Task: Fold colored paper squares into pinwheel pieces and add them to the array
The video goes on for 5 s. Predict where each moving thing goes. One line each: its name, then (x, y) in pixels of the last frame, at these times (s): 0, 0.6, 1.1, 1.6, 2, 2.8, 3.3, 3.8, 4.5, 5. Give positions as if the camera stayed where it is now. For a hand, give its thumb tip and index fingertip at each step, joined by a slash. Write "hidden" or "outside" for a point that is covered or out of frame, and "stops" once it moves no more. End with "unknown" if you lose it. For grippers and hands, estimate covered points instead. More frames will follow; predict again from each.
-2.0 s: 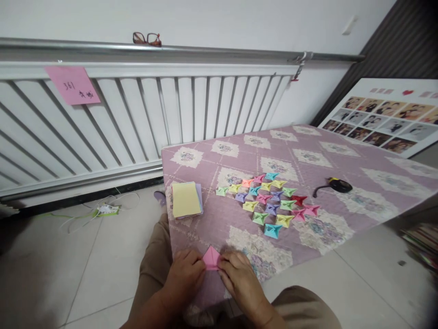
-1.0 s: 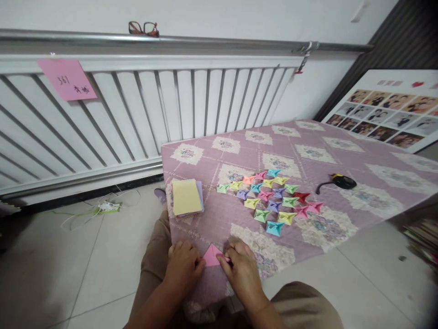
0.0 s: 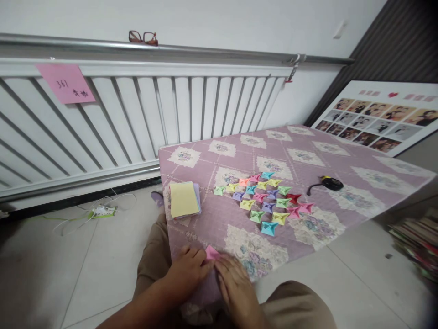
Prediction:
pink folded paper: (211, 253) (210, 257) (209, 257) (214, 256) (215, 256) (210, 257) (214, 259) stops
left hand: (206, 270)/(210, 265) (191, 276)/(201, 266) (189, 273)/(198, 268) (209, 252)/(209, 250) (209, 249)/(207, 243) (206, 241)/(205, 241) (210, 256)/(212, 247) (209, 260)/(215, 247) (210, 262)/(216, 252) (209, 259)/(216, 251)
right hand: (226, 274)/(213, 261) (224, 279)/(210, 265) (216, 278)/(209, 267) (217, 279)/(209, 266) (217, 278)/(209, 266) (215, 278)/(209, 266) (218, 281)/(208, 266) (216, 277)/(209, 266) stops

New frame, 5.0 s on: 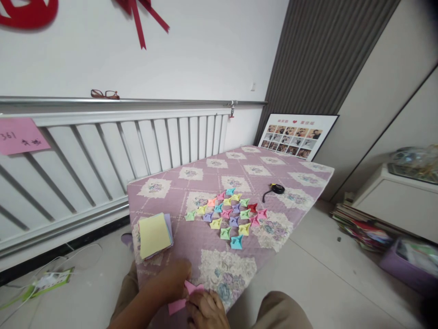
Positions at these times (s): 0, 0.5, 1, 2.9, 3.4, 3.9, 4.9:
pink folded paper: (190, 293) (189, 293) (189, 293) (200, 278) (199, 280) (202, 283) (194, 262)
right hand: (193, 315)/(184, 302) (194, 314)/(184, 303) (194, 313)/(185, 299) (203, 276)/(202, 291) (204, 280)/(201, 289) (203, 282)/(205, 290) (207, 258)/(205, 263)

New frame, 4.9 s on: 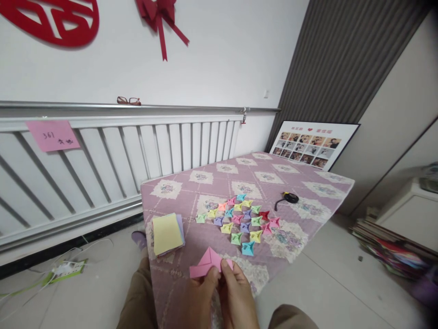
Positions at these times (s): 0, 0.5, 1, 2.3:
right hand: (222, 259)/(219, 265) (227, 261)/(225, 272) (236, 270)/(235, 269) (233, 273)/(227, 269)

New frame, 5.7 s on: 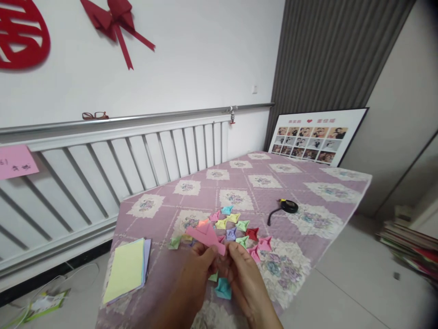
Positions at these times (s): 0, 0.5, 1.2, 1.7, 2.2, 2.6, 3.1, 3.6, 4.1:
pink folded paper: (207, 237) (207, 256) (207, 259) (212, 263) (211, 268) (207, 270) (203, 272) (202, 268) (201, 260)
right hand: (227, 244)/(225, 250) (224, 268)/(223, 278) (220, 273)/(224, 286) (226, 277)/(222, 282) (225, 285)/(222, 291) (223, 286)/(220, 293) (210, 282)/(215, 294) (213, 279)/(218, 292) (218, 276)/(218, 286)

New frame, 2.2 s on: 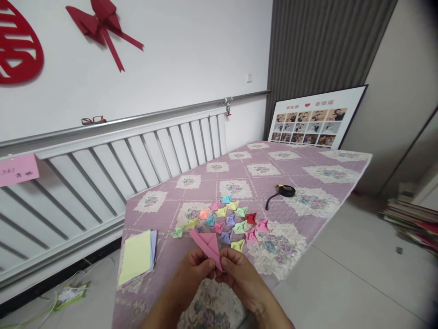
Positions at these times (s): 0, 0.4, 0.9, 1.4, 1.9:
pink folded paper: (208, 246) (206, 248) (202, 250) (202, 248) (201, 241)
left hand: (218, 261)/(220, 265) (215, 266)/(216, 267) (212, 265)/(213, 267) (211, 261)/(211, 261) (212, 254)/(211, 256)
right hand: (220, 258)/(219, 264) (218, 259)/(218, 267) (209, 258)/(213, 267) (211, 256)/(217, 267) (215, 252)/(216, 261)

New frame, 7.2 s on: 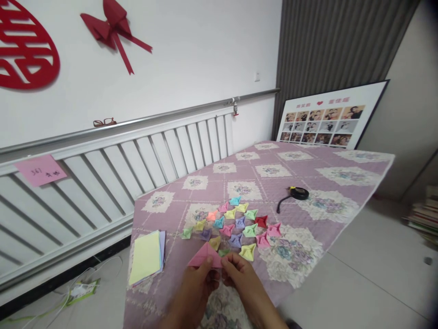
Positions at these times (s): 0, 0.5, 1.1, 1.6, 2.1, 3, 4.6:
left hand: (214, 256)/(217, 263) (217, 253)/(221, 256) (218, 254)/(223, 258) (216, 253)/(224, 257) (215, 255)/(222, 256) (220, 256)/(220, 260) (219, 262)/(215, 264)
right hand: (219, 257)/(223, 268) (228, 256)/(225, 253) (228, 257)/(224, 254) (228, 258)/(225, 262) (228, 252)/(229, 258) (218, 262)/(222, 274) (219, 263)/(225, 274)

